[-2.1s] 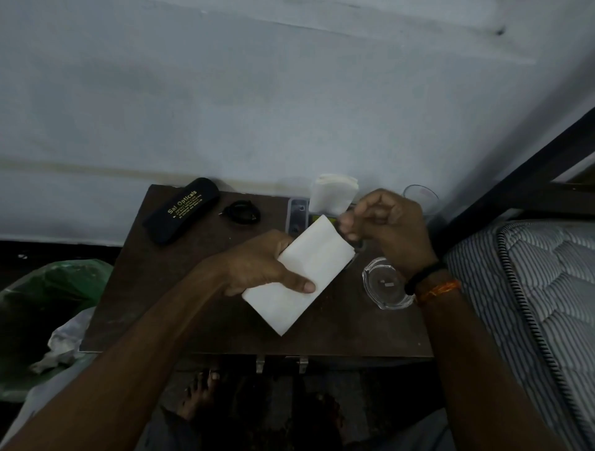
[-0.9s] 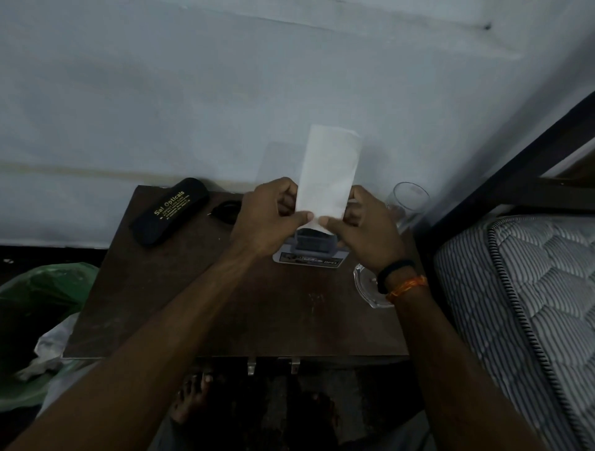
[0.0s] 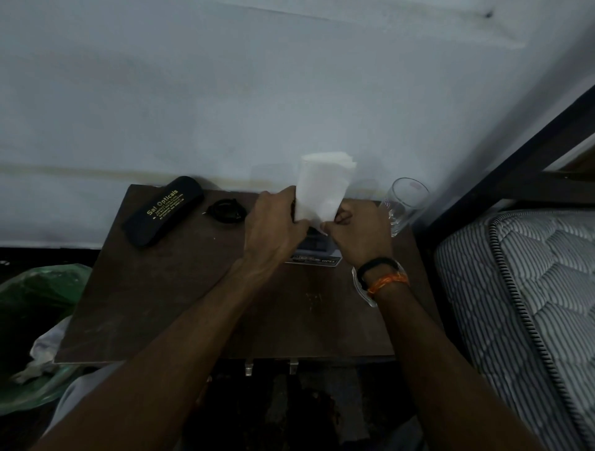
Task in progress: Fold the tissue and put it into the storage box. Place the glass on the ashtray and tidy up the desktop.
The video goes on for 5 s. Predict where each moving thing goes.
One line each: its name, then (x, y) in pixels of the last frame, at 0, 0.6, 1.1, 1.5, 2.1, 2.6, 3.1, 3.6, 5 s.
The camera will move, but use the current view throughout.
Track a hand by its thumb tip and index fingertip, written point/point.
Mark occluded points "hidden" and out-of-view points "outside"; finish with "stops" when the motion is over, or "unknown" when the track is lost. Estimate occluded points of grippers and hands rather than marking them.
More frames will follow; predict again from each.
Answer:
folded white tissues: (324, 189) (325, 192) (327, 200) (326, 202) (320, 206) stops
left hand: (308, 220)/(301, 209) (316, 220)/(303, 207) (307, 214)/(303, 202) (312, 221)/(301, 197) (305, 215)/(289, 214) (307, 213)/(288, 211) (306, 214)/(287, 214) (271, 201)/(262, 218) (292, 295)/(281, 278)
right hand: (319, 224)/(328, 224) (314, 221)/(327, 219) (326, 213)/(337, 200) (327, 216)/(337, 202) (326, 209)/(332, 198) (327, 207)/(334, 197) (325, 211)/(334, 200) (332, 233)/(357, 234) (386, 215)/(414, 219)

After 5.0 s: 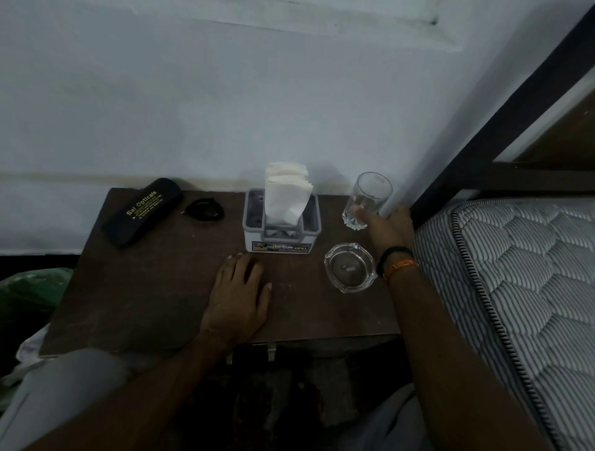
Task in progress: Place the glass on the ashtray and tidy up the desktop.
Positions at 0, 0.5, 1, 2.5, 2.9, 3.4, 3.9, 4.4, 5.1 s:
clear drinking glass: (366, 200) (366, 197) (383, 196) (360, 196) stops
clear glass ashtray: (351, 267) (351, 267) (351, 267) (346, 267) (354, 243) (349, 218) stops
left hand: (267, 284)/(257, 270) (265, 282)/(261, 268) (264, 280)/(260, 268) (265, 283)/(258, 271) (265, 283)/(259, 272) (265, 282)/(259, 271) (266, 279)/(260, 268) (264, 284)/(239, 255) (263, 266)/(251, 231)
right hand: (351, 207)/(380, 211) (339, 195)/(380, 184) (361, 191)/(398, 180) (325, 278)/(362, 255) (332, 253)/(362, 238) (331, 225)/(356, 212) (332, 242)/(368, 222) (291, 265)/(315, 253) (297, 252)/(306, 240)

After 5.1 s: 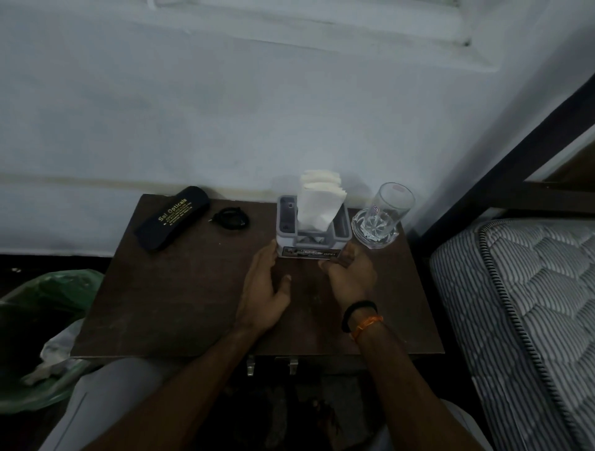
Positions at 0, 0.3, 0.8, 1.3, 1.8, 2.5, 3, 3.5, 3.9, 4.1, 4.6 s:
grey plastic storage box: (312, 234) (315, 226) stops
coiled black cable: (231, 219) (231, 219) (231, 219) (231, 219) (227, 217) (245, 225) (240, 226) (235, 227) (242, 228) stops
left hand: (289, 276)/(277, 241) (295, 270)/(282, 232) (279, 265)/(273, 236) (187, 229)/(171, 210) (176, 234)/(166, 200) (149, 236)/(165, 208) (158, 237)/(173, 211) (183, 236)/(186, 214) (283, 263)/(279, 229) (295, 262)/(296, 218) (299, 260)/(279, 213)
right hand: (323, 264)/(333, 253) (323, 255)/(333, 243) (331, 258)/(333, 249) (236, 243)/(234, 225) (221, 228)/(228, 199) (247, 238)/(246, 218) (243, 236)/(244, 219) (252, 224)/(246, 212) (342, 241)/(365, 228) (329, 239)/(352, 223) (320, 249)/(338, 234)

